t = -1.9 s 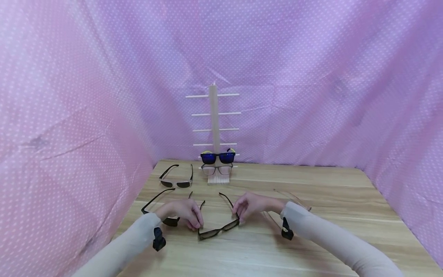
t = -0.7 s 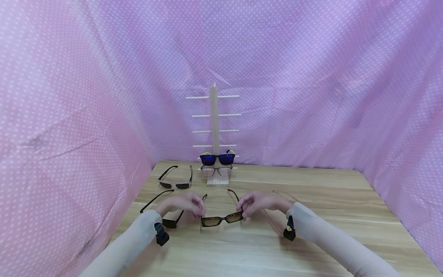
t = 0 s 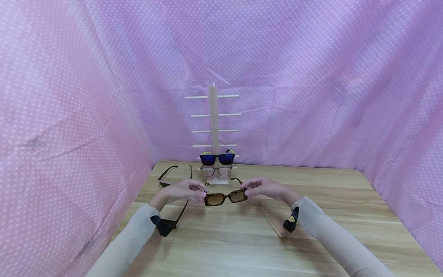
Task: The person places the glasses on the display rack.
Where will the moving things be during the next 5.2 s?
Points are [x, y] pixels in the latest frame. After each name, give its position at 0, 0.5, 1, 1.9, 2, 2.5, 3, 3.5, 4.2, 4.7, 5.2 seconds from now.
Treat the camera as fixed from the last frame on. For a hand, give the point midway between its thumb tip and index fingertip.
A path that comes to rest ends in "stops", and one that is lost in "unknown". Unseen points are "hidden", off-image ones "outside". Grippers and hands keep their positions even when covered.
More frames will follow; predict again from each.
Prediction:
tortoiseshell brown sunglasses: [226, 197] [226, 186] [224, 177] [218, 163] [217, 162] [217, 155] [216, 154] [216, 151] [215, 150] stops
left hand: [204, 195] [204, 188] [201, 179] [191, 164] [191, 163] [191, 158] [191, 155] [192, 151] [192, 150] [191, 150] [192, 146]
right hand: [242, 193] [243, 182] [243, 173] [237, 159] [236, 157] [235, 149] [234, 150] [235, 150] [233, 149] [231, 149] [231, 146]

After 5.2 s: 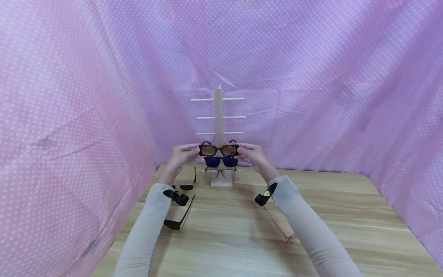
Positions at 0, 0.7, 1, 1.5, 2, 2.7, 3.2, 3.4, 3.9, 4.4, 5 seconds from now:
left hand: [197, 148] [197, 145] [198, 145] [197, 144] [198, 145] [197, 147] [197, 149] [197, 152] [208, 163] [231, 182] [261, 211]
right hand: [235, 147] [235, 144] [236, 144] [237, 143] [236, 144] [237, 144] [238, 145] [238, 146] [248, 155] [270, 168] [299, 189]

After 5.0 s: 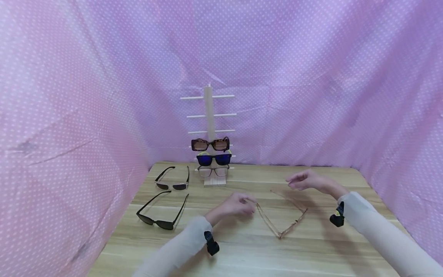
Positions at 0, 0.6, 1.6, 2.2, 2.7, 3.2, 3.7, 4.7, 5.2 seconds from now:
gold-framed peach-tinted glasses: [294, 223] [294, 223] [291, 220] [282, 215] [276, 207] [271, 195] [267, 186] [257, 172] [257, 165]
left hand: [254, 208] [271, 227] [279, 235] [271, 229] [265, 217] [259, 201] [252, 189] [242, 172] [239, 165]
right hand: [291, 185] [301, 202] [303, 210] [302, 209] [297, 204] [294, 195] [290, 188] [282, 174] [282, 167]

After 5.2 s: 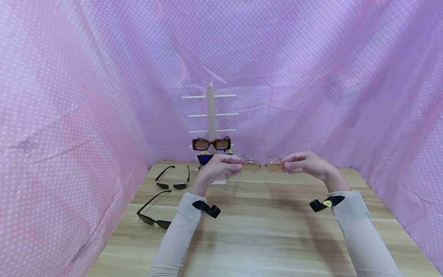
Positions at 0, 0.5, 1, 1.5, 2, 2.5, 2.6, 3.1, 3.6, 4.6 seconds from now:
gold-framed peach-tinted glasses: [263, 165] [257, 159] [249, 158] [231, 154] [218, 151] [213, 146] [212, 144] [212, 143] [212, 143] [212, 136]
left hand: [240, 165] [233, 159] [222, 159] [204, 157] [191, 152] [188, 145] [187, 145] [188, 144] [188, 141] [187, 136]
right hand: [283, 167] [280, 159] [272, 155] [254, 152] [240, 149] [235, 144] [234, 143] [233, 140] [232, 139] [231, 133]

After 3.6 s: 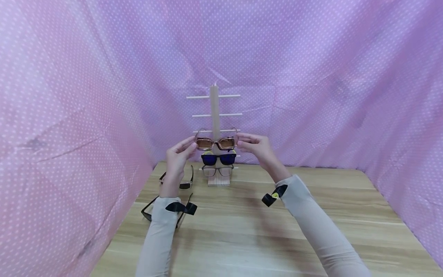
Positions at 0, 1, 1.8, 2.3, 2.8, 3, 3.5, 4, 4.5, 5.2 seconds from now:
gold-framed peach-tinted glasses: [216, 142] [216, 136] [216, 132] stops
left hand: [192, 141] [191, 136] [192, 132] [192, 131] [192, 130] [193, 130] [193, 129] [188, 132] [179, 140] [169, 161]
right hand: [236, 139] [235, 133] [235, 130] [236, 129] [235, 129] [235, 129] [235, 130] [237, 131] [231, 144] [209, 165]

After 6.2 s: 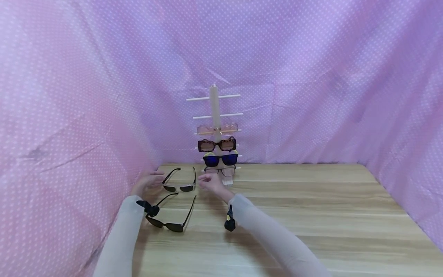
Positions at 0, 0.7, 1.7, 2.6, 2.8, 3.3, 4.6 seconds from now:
silver-framed blue-lens sunglasses: [178, 188] [178, 188] [177, 187] [173, 176] [174, 175] [191, 175] [250, 171]
left hand: [159, 178] [158, 183] [162, 183] [155, 171] [155, 170] [170, 172] [224, 175]
right hand: [196, 182] [193, 185] [190, 186] [190, 175] [192, 173] [210, 171] [267, 163]

